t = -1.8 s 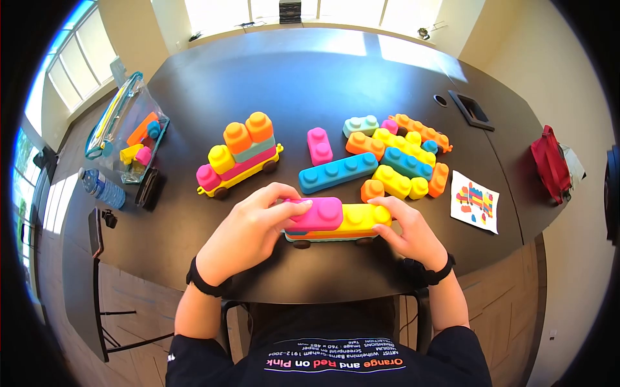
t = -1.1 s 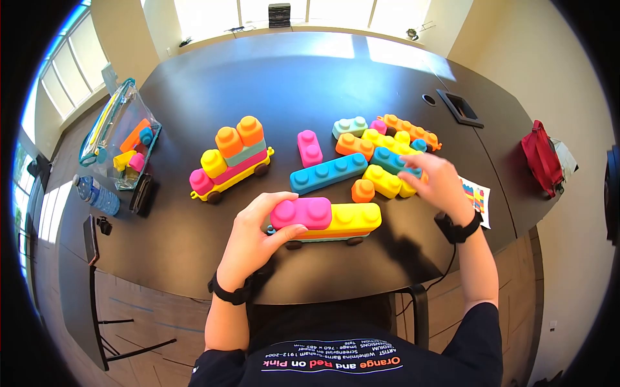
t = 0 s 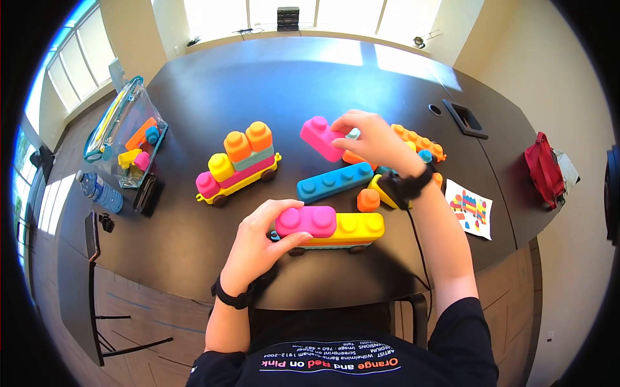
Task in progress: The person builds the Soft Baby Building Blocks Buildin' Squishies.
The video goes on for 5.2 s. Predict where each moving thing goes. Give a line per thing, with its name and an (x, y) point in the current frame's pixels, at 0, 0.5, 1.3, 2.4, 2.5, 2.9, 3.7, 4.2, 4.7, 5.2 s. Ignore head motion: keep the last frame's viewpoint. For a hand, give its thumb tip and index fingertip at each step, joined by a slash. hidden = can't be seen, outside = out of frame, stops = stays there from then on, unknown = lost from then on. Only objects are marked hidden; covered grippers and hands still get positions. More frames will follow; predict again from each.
pink two-stud block: (323, 138) (368, 215) (368, 217) (368, 233) stops
long blue four-stud block: (334, 182) (334, 182) (334, 182) (334, 182) (335, 178) (344, 175) (344, 210) (340, 210) (337, 211) (333, 210)
left hand: (308, 233)/(299, 203) (310, 233)/(299, 202) (308, 234)/(298, 202) (309, 233)/(299, 201) (308, 233)/(299, 202) (286, 217)/(260, 165) (293, 219)/(288, 187) (291, 221)/(283, 189) (288, 214)/(277, 180) (296, 215)/(288, 193)
right hand: (336, 143)/(332, 131) (393, 216)/(380, 200) (384, 224)/(367, 208) (367, 170)/(365, 158) (365, 169)/(367, 154) (398, 184)/(402, 167) (387, 212)/(393, 189) (381, 215)/(386, 191) (408, 196)/(401, 168) (374, 198)/(369, 190)

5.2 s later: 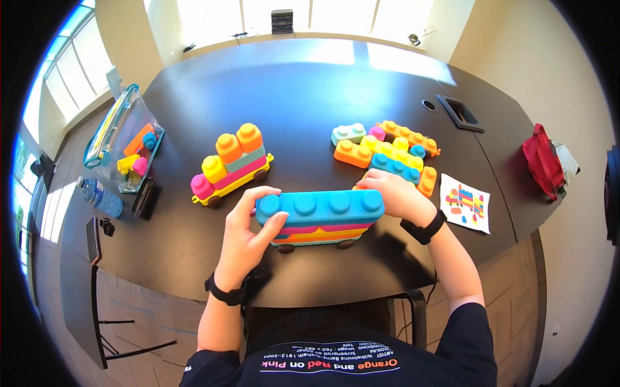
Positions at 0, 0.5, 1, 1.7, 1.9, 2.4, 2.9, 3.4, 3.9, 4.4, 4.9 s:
mint-base toy wagon with stacked blocks: (317, 236) (316, 238) (300, 239) (310, 236) (307, 236) (310, 226) (316, 184) (320, 168) (319, 162) (315, 157) (317, 157)
pink two-stud block: (346, 227) (346, 227) (346, 227) (346, 227) (346, 227) (331, 212) (335, 168) (339, 152) (343, 146) stops
long blue four-stud block: (320, 206) (322, 207) (312, 210) (316, 205) (309, 207) (312, 196) (319, 151) (325, 134) (329, 127) (320, 122) (320, 122)
orange single-stud block: hidden (367, 142) (271, 203) (256, 203) (256, 203) (258, 191) (275, 140) (285, 119) (292, 110) (283, 107) (283, 107)
orange two-stud block: (353, 154) (353, 154) (353, 154) (353, 154) (353, 154) (345, 153) (356, 156) (369, 158) stops
left hand: (283, 211)/(275, 190) (290, 217)/(274, 186) (295, 222)/(280, 193) (283, 224)/(270, 195) (276, 226)/(263, 196) (280, 215)/(266, 185) (291, 165)/(278, 142) (297, 144)/(285, 124) (238, 139)/(239, 125) (241, 140)/(244, 125) (261, 155)/(260, 134)
right hand: (365, 194)/(361, 187) (374, 149)/(379, 127) (276, 203)/(266, 177) (376, 133)/(376, 98) (350, 143)/(349, 128) (342, 170)/(338, 158) (354, 165)/(342, 153) (354, 153)/(353, 108) (353, 139)/(354, 113) (344, 134)/(345, 108) (401, 105)/(403, 89)

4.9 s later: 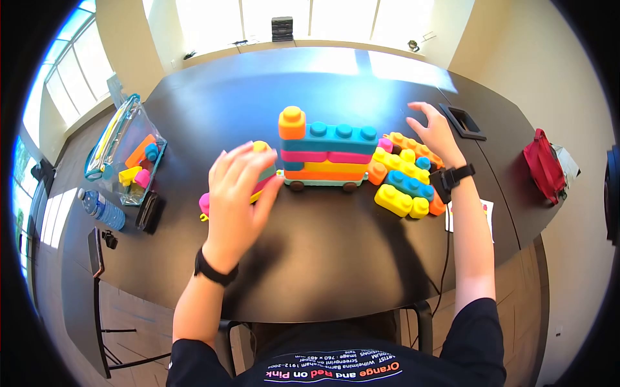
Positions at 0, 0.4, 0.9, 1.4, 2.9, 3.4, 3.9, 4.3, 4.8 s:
orange wheeled wagon base: (415, 149) (409, 142) (430, 113) (327, 245) (344, 248) (343, 260) (342, 257) (345, 258) (352, 256)
blue three-stud block: (410, 185) (410, 185) (410, 185) (410, 185) (419, 183) (341, 242) stops
left hand: (273, 175)/(271, 153) (312, 252)/(316, 238) (257, 213)/(251, 196) (315, 260)/(313, 223) (316, 255)/(319, 224) (318, 248)/(320, 215) (314, 249)/(316, 230) (315, 251)/(317, 232) (320, 255)/(324, 232)
right hand: (408, 118)/(410, 101) (415, 153)/(414, 138) (433, 131)/(434, 110) (345, 251)/(332, 224) (434, 181)/(438, 172) (366, 240)/(367, 224) (359, 245)/(363, 230) (360, 246)/(362, 230) (393, 218)/(395, 202)

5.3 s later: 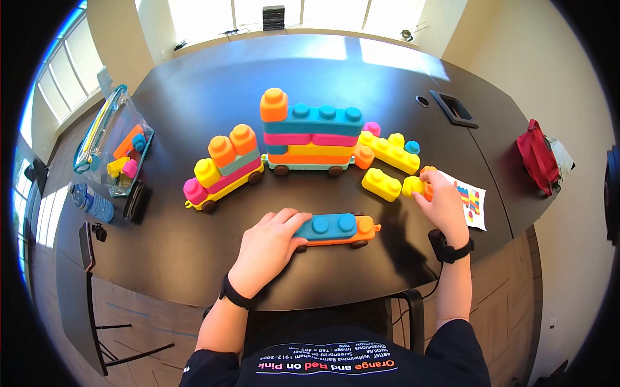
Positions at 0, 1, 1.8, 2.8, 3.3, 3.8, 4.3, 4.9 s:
blue three-stud block: (322, 227) (326, 227) (327, 227) (315, 234) (317, 240) (337, 228) (338, 229) (329, 237)
yellow single-stud block: (413, 187) (369, 225) stops
orange two-stud block: (363, 156) (363, 156) (364, 157) (329, 213) (309, 224) stops
orange two-stud block: (427, 181) (427, 181) (427, 181) (427, 181) (427, 181) (427, 181) (426, 183) (362, 213)
left hand: (304, 240)/(307, 215) (305, 240)/(310, 216) (308, 240)/(310, 217) (300, 241)/(292, 213) (296, 244)/(287, 210) (299, 238)/(291, 207) stops
right hand: (415, 192)/(421, 180) (370, 229)/(373, 212) (371, 157)/(381, 149) (351, 217)/(349, 197) (325, 228)/(322, 208) (375, 186)/(381, 165) (429, 183)/(441, 183) (382, 216)/(376, 196)

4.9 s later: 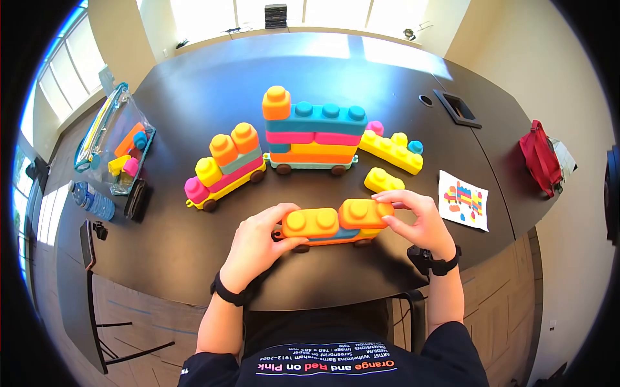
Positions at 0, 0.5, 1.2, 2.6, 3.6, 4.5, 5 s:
orange wheeled wagon base: (331, 242) (330, 244) (330, 244) (330, 243) (327, 243) (323, 243) (316, 243)
orange two-stud block: (310, 223) (308, 223) (308, 223) (306, 223) (307, 221) (311, 237) (313, 236)
orange two-stud block: (365, 214) (362, 219) (363, 220) (363, 220) (356, 224) stops
yellow two-stud block: (384, 182) (384, 182) (384, 182) (384, 182) (382, 183) (308, 218) (310, 217)
left hand: (306, 237)/(296, 208) (305, 237)/(295, 208) (303, 237)/(295, 208) (298, 237)/(292, 209) (299, 233)/(287, 202) (309, 238)/(291, 193) (308, 229)/(296, 197)
right hand: (386, 216)/(379, 196) (377, 227)/(373, 203) (378, 230)/(363, 206) (363, 226)/(356, 204) (385, 193)/(390, 172) (319, 231)/(311, 197) (318, 229)/(313, 194)

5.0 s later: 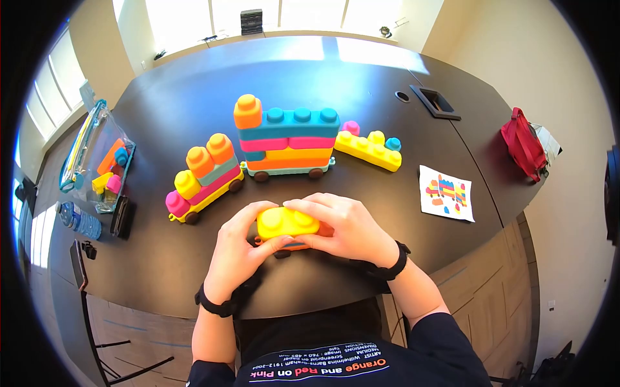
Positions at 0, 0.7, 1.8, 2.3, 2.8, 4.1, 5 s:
orange wheeled wagon base: (296, 249) (312, 245) hidden (310, 246) (310, 245) hidden (308, 246)
yellow single-stud block: (376, 138) (376, 138) (329, 217) stops
blue single-stud block: (392, 144) (392, 144) (392, 144) (392, 144) (392, 144) (365, 202) (357, 214)
right hand: (297, 234)/(289, 200) (368, 139)/(370, 129) (328, 222)/(323, 199) (326, 222)/(324, 200) (356, 175)/(351, 164) (365, 204)/(369, 185) (348, 220)/(351, 197)

